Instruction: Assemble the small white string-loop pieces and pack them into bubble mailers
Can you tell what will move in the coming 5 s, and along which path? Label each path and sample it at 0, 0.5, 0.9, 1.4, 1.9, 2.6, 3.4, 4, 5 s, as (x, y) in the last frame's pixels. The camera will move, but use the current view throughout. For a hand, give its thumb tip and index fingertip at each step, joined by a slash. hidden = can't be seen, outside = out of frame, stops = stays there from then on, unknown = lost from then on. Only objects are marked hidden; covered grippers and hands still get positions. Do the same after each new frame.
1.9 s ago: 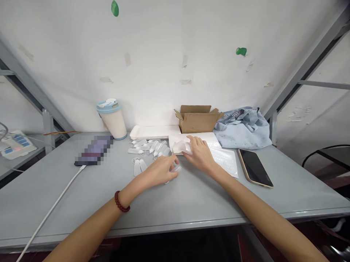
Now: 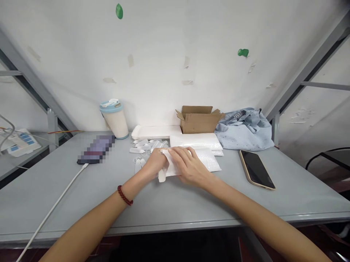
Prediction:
white bubble mailer: (192, 162) (197, 154) (204, 157) (211, 171) (202, 165) (204, 167) stops
white bubble mailer: (157, 132) (157, 132) (157, 132) (157, 132) (157, 132) (158, 131) (157, 128) (159, 140) (178, 143)
left hand: (175, 157)/(172, 159) (164, 136)/(168, 141) (175, 156)/(180, 150) (190, 170)/(175, 178) (181, 163)/(173, 172) (149, 137)/(151, 136) (144, 132)/(145, 133) (167, 151)/(171, 151) (160, 141)/(158, 135)
right hand: (175, 168)/(167, 152) (185, 154)/(176, 147) (189, 152)/(181, 154) (181, 155)/(183, 159) (181, 161)/(184, 159) (181, 158)/(185, 157) (181, 155)/(182, 153) (187, 151)/(179, 144) (193, 148)/(188, 150)

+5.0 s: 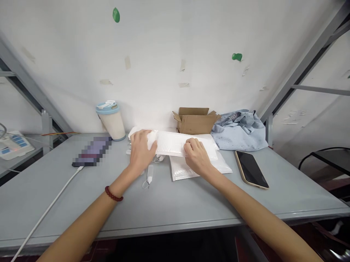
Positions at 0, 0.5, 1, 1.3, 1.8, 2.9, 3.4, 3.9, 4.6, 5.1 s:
white bubble mailer: (174, 144) (194, 157) (195, 155) (194, 157) (192, 159) (197, 159) stops
small white string-loop piece: (141, 168) (141, 168) (141, 168) (137, 170) (159, 152) (161, 145) (165, 148) hidden hidden hidden
small white string-loop piece: (150, 173) (150, 173) (150, 173) (150, 173) (150, 173) (150, 173) (150, 173) (150, 173) (153, 152) (151, 143)
left hand: (156, 142)/(154, 136) (172, 160)/(168, 163) (150, 151)/(140, 157) (146, 166)/(136, 166) (167, 153)/(158, 156) (155, 138)/(157, 143) (157, 147)/(159, 151) (167, 153)/(168, 159) (159, 156)/(157, 159) (156, 142)/(157, 145)
right hand: (190, 149)/(184, 151) (174, 172)/(171, 148) (177, 165)/(176, 143) (177, 168)/(175, 146) (175, 170)/(172, 145) (177, 162)/(174, 148) (177, 160)/(176, 146) (177, 162)/(175, 148) (179, 159)/(177, 147) (176, 161)/(175, 148)

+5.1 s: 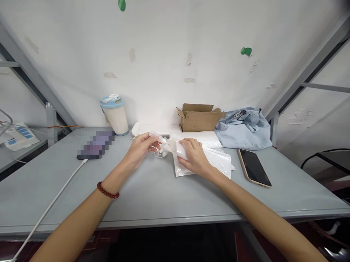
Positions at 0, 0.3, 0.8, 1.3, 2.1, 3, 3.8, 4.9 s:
small white string-loop piece: (157, 138) (159, 136) (165, 142) (169, 144) hidden hidden hidden hidden
small white string-loop piece: (131, 168) (131, 168) (131, 168) (131, 168) (131, 168) (169, 150) (167, 152) hidden
left hand: (161, 137)/(161, 141) (159, 135)/(160, 138) (161, 135)/(162, 139) (167, 142)/(163, 144) (142, 157)/(138, 154) (169, 153)/(165, 151) (165, 155)/(164, 154) (173, 156)/(173, 154)

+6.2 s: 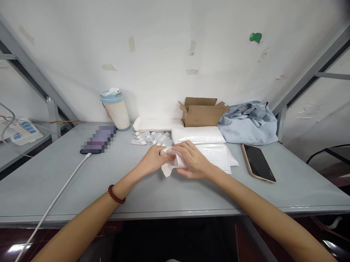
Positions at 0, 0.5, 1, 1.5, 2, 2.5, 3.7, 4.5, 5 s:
white bubble mailer: (199, 159) (198, 154) (196, 157) (196, 156) (190, 150) (190, 149) (194, 145) (201, 126) (200, 132)
left hand: (175, 157)/(163, 160) (175, 156)/(172, 153) (175, 158)/(175, 155) (176, 160)/(173, 157) (171, 152)/(167, 150) (174, 156)/(171, 154) (163, 134)/(167, 143) (185, 130)/(179, 135) (165, 126)/(165, 127)
right hand: (177, 166)/(170, 150) (181, 159)/(175, 141) (178, 163)/(171, 147) (179, 165)/(170, 146) (184, 156)/(174, 139) (180, 153)/(171, 146) (185, 148)/(175, 144) (189, 139)/(191, 127) (199, 136)/(194, 133)

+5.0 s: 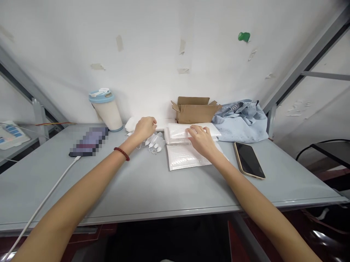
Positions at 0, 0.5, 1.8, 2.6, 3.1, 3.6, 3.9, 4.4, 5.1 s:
white bubble mailer: (153, 124) (153, 122) (180, 156) (191, 160) stops
small white string-loop piece: hidden hidden hidden hidden (158, 147) (154, 140) (165, 152) hidden hidden
small white string-loop piece: hidden hidden hidden hidden hidden hidden hidden (145, 143) (149, 152)
left hand: (158, 126)/(158, 128) (149, 125)/(148, 129) (160, 153)/(157, 157) (163, 151)/(155, 160) (158, 152)/(157, 154) (147, 139)/(142, 146) (164, 155)/(166, 154) (147, 144)/(146, 145) (150, 150)/(147, 155)
right hand: (192, 135)/(187, 133) (186, 139)/(184, 134) (175, 167)/(168, 148) (175, 168)/(171, 152) (177, 169)/(173, 156) (175, 163)/(173, 149) stops

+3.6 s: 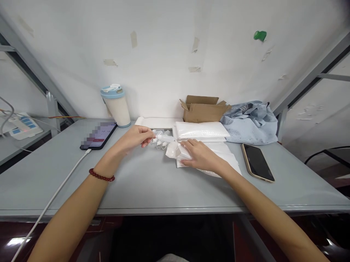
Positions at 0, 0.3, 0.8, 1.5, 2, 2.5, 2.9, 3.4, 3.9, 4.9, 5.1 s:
small white string-loop piece: (163, 138) (173, 149) hidden hidden hidden hidden hidden hidden hidden hidden hidden
small white string-loop piece: hidden hidden (152, 140) (158, 149) (170, 148) hidden hidden hidden hidden hidden hidden
small white string-loop piece: hidden hidden hidden hidden hidden (162, 144) (164, 143) (170, 149) (170, 143) hidden hidden
left hand: (156, 136)/(151, 142) (173, 152)/(174, 152) (154, 141)/(153, 142) (159, 147)/(156, 151) (167, 146)/(168, 148) (157, 145)/(154, 149) (160, 148)/(155, 152) (170, 150)/(165, 154) (168, 137)/(167, 140) (173, 146)/(168, 140) (176, 154)/(173, 154)
right hand: (183, 161)/(180, 147) (182, 161)/(179, 147) (182, 161)/(180, 146) (182, 161)/(179, 147) (180, 164)/(176, 150) (180, 163)/(176, 149) (180, 163)/(176, 149) (180, 168)/(175, 152) (179, 157)/(178, 142) (179, 158)/(174, 143) (178, 161)/(173, 145)

